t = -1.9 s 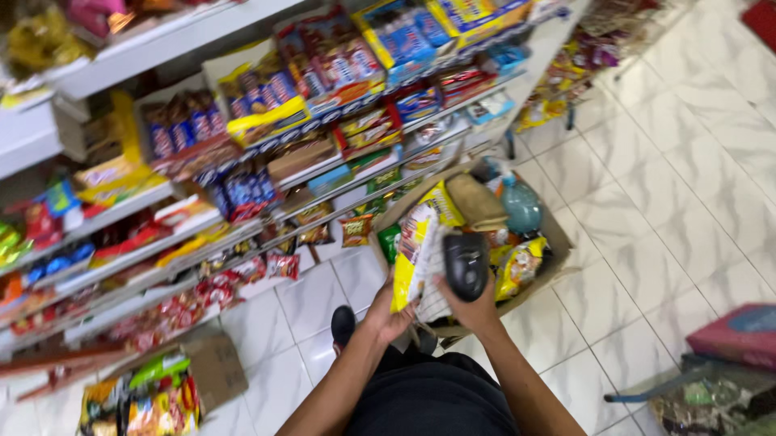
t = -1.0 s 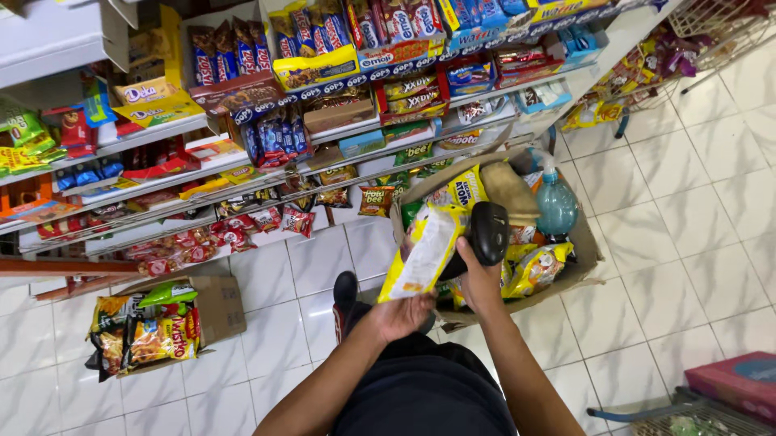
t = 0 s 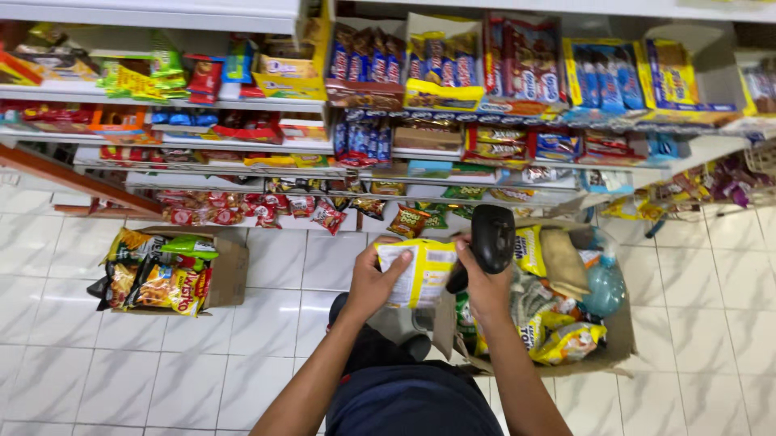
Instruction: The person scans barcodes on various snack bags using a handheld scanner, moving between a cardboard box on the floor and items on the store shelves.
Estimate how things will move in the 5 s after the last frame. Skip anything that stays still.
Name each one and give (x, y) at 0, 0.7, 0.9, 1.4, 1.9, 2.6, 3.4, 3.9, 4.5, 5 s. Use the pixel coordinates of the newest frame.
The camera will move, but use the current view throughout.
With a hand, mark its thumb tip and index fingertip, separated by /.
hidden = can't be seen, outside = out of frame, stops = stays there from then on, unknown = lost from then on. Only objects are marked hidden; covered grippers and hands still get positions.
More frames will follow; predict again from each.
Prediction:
black handheld barcode scanner: (491, 239) (399, 252) (404, 227) (465, 201) (547, 39) hidden outside outside outside outside
yellow Kacang Atom peanut bag: (417, 272) (339, 240) (357, 259) (410, 182) outside outside outside outside outside outside
left hand: (409, 254)/(404, 249) (314, 248)/(306, 237) (321, 278)/(321, 279) (339, 199)/(345, 147) outside unknown
right hand: (460, 248)/(464, 240) (390, 250)/(382, 255) (395, 241)/(384, 238) (409, 218)/(432, 199) (468, 41)/outside unknown

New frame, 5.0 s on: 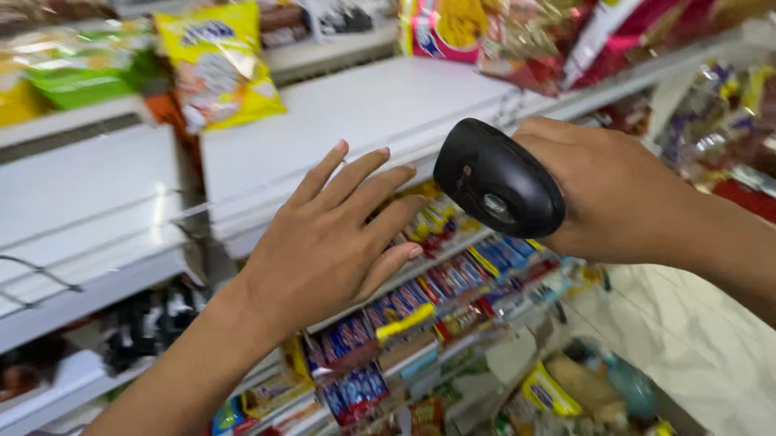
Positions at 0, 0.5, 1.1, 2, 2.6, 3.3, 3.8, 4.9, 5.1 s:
black handheld barcode scanner: (498, 178) (662, 396) outside outside outside (570, 414) outside outside outside
checkered cloth: (583, 430) (583, 430) (583, 430) (597, 435) outside outside outside outside outside
yellow Kacang Atom peanut bag: (549, 392) (549, 392) (549, 392) (551, 377) (531, 392) outside outside outside outside
left hand: (417, 252)/(415, 201) (573, 428)/(579, 399) outside (568, 415)/(528, 374) (521, 399)/(515, 392) outside/(529, 426) outside outside outside
right hand: (530, 222)/(502, 173) (643, 428)/(645, 398) outside outside outside (551, 431)/(560, 408) outside outside outside

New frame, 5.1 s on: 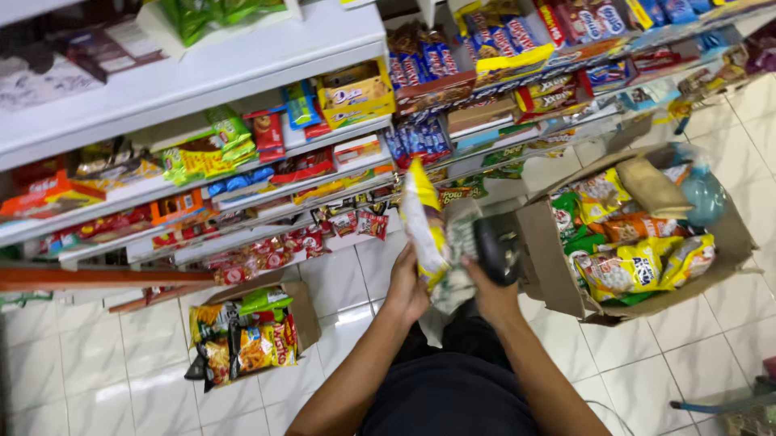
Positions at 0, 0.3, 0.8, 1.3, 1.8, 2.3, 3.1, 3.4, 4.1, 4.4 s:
black handheld barcode scanner: (496, 249) (522, 257) (545, 257) (614, 196) (592, 228) (577, 246) (620, 113) (706, 44) hidden hidden
checkered cloth: (458, 260) (475, 272) (541, 244) (593, 176) (574, 197) stops
yellow Kacang Atom peanut bag: (426, 224) (419, 219) (490, 213) (513, 206) (519, 192) (525, 191) (571, 102) outside hidden hidden
left hand: (416, 241)/(432, 231) (411, 230)/(412, 219) (496, 231)/(477, 223) (502, 218)/(486, 210) (526, 216)/(494, 198) (535, 216)/(501, 201) (536, 144)/(528, 119) (584, 56)/(568, 1) unknown
right hand: (463, 261)/(472, 249) (489, 267)/(501, 256) (527, 270)/(541, 254) (594, 205)/(613, 197) (582, 246)/(580, 244) (572, 267)/(573, 250) (596, 152)/(579, 120) (628, 84)/(654, 46) unknown

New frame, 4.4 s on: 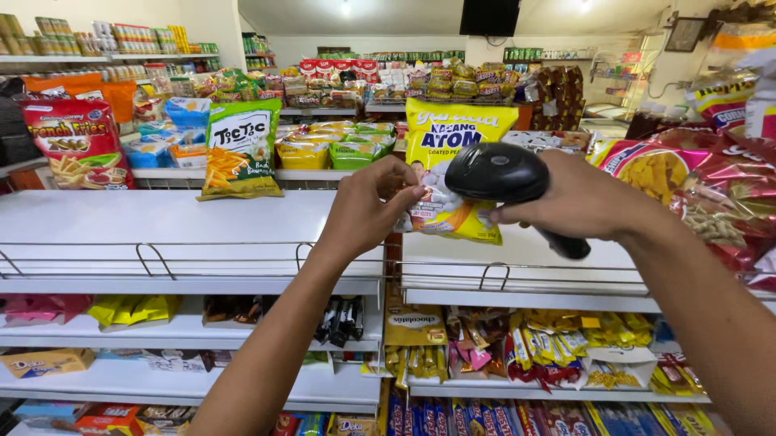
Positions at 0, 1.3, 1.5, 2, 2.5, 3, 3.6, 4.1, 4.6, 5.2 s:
black handheld barcode scanner: (500, 174) (427, 198) (427, 205) (458, 202) (674, 380) outside outside outside outside outside
yellow Kacang Atom peanut bag: (455, 167) (430, 141) (431, 146) (430, 147) (430, 147) hidden hidden hidden hidden hidden
left hand: (422, 191)/(410, 182) (393, 212)/(407, 174) (392, 212)/(405, 176) (433, 193)/(425, 194) (612, 410)/(625, 391) outside outside outside outside outside
right hand: (490, 223)/(491, 199) (438, 214)/(439, 204) (432, 226)/(435, 206) (479, 226)/(478, 208) (685, 426)/(672, 362) outside outside outside outside outside

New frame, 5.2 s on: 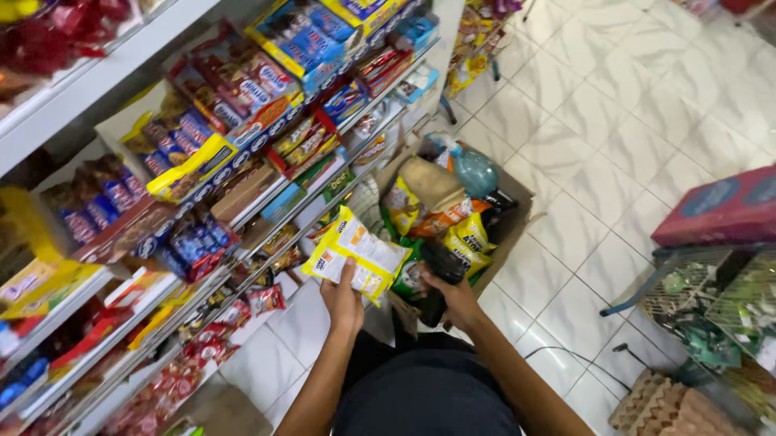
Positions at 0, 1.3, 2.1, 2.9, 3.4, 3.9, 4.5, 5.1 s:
black handheld barcode scanner: (441, 263) (505, 260) (428, 267) (426, 266) (442, 255) (481, 262) (428, 258) (395, 218)
checkered cloth: (366, 203) (445, 242) (441, 229) (428, 226) (428, 243) (447, 278) (402, 288) (365, 204)
yellow Kacang Atom peanut bag: (355, 256) (368, 245) (396, 256) (387, 248) (377, 242) (410, 253) (351, 256) (338, 265)
left hand: (351, 263)/(345, 253) (363, 247)/(367, 238) (401, 263)/(402, 249) (385, 249)/(390, 241) (360, 236)/(370, 225) (385, 224)/(409, 224) (319, 248)/(349, 243) (321, 275)/(316, 259)
right hand: (425, 276)/(425, 269) (478, 273)/(484, 261) (425, 275)/(436, 238) (421, 283)/(432, 244) (439, 278)/(452, 233) (452, 283)/(460, 255) (419, 283)/(429, 261) (389, 240)/(389, 227)

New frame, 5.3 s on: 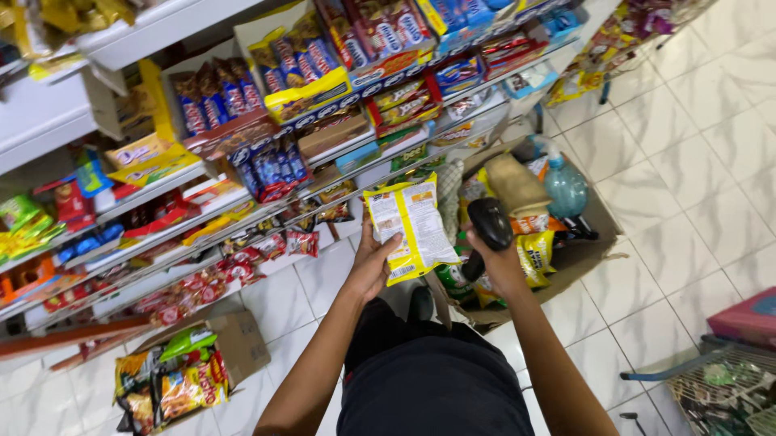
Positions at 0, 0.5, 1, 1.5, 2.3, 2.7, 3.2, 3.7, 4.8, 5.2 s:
black handheld barcode scanner: (489, 225) (522, 242) (535, 260) (501, 284) (470, 267) (519, 238) (544, 161) outside hidden hidden
yellow Kacang Atom peanut bag: (410, 229) (458, 237) (458, 243) (432, 209) (427, 198) (474, 188) (433, 132) hidden hidden hidden
left hand: (399, 238)/(381, 211) (448, 248)/(440, 218) (445, 268)/(449, 237) (430, 249)/(421, 203) (429, 241)/(417, 196) (445, 241)/(445, 196) (377, 180)/(375, 139) outside unknown
right hand: (470, 237)/(472, 224) (491, 255)/(501, 242) (495, 271)/(512, 255) (474, 293)/(477, 283) (438, 280)/(456, 267) (471, 242)/(488, 228) (485, 187)/(522, 136) outside unknown

